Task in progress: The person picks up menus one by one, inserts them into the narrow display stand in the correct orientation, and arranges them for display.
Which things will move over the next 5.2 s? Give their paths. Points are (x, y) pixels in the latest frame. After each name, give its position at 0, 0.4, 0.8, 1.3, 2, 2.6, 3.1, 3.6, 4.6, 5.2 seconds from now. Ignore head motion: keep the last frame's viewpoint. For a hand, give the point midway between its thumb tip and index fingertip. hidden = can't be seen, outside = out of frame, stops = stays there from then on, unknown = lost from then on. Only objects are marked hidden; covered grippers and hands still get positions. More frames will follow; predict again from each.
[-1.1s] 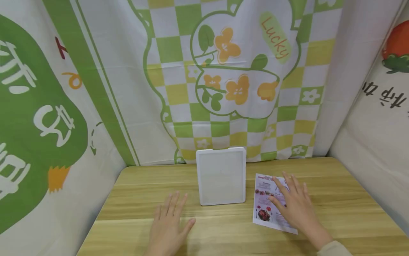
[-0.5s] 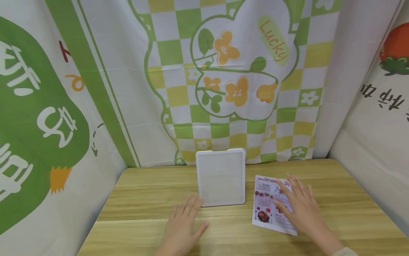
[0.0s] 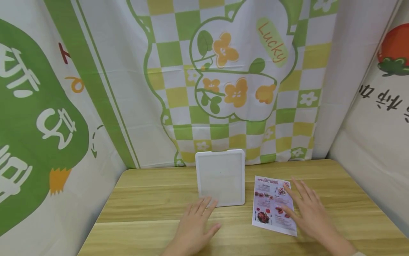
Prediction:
left hand: (213, 210) (223, 209) (231, 209) (238, 210) (247, 213) (252, 217) (256, 221) (255, 220) (255, 219) (252, 207)
right hand: (275, 193) (279, 196) (281, 201) (282, 206) (282, 214) (283, 220) (284, 223) (283, 218) (285, 203) (289, 205)

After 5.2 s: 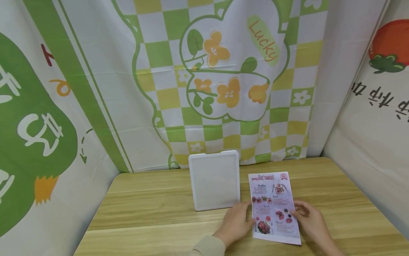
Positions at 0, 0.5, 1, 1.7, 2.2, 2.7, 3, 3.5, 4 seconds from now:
printed special menu sheet: (273, 206) (272, 206) (268, 204) (252, 200) (238, 196) (227, 188) (223, 182) (219, 171) (216, 159)
left hand: (247, 208) (247, 207) (241, 207) (226, 204) (213, 202) (204, 196) (199, 189) (194, 176) (191, 165)
right hand: (284, 206) (286, 207) (281, 206) (265, 201) (253, 195) (243, 187) (239, 182) (234, 172) (232, 160)

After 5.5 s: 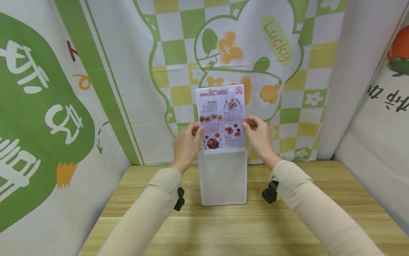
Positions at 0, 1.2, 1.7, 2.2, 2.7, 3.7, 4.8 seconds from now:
printed special menu sheet: (222, 119) (219, 119) (217, 122) (218, 130) (220, 141) (222, 152) (222, 162)
left hand: (197, 128) (195, 128) (194, 132) (195, 138) (197, 146) (199, 147) (198, 144)
right hand: (238, 122) (234, 121) (234, 122) (233, 130) (233, 140) stops

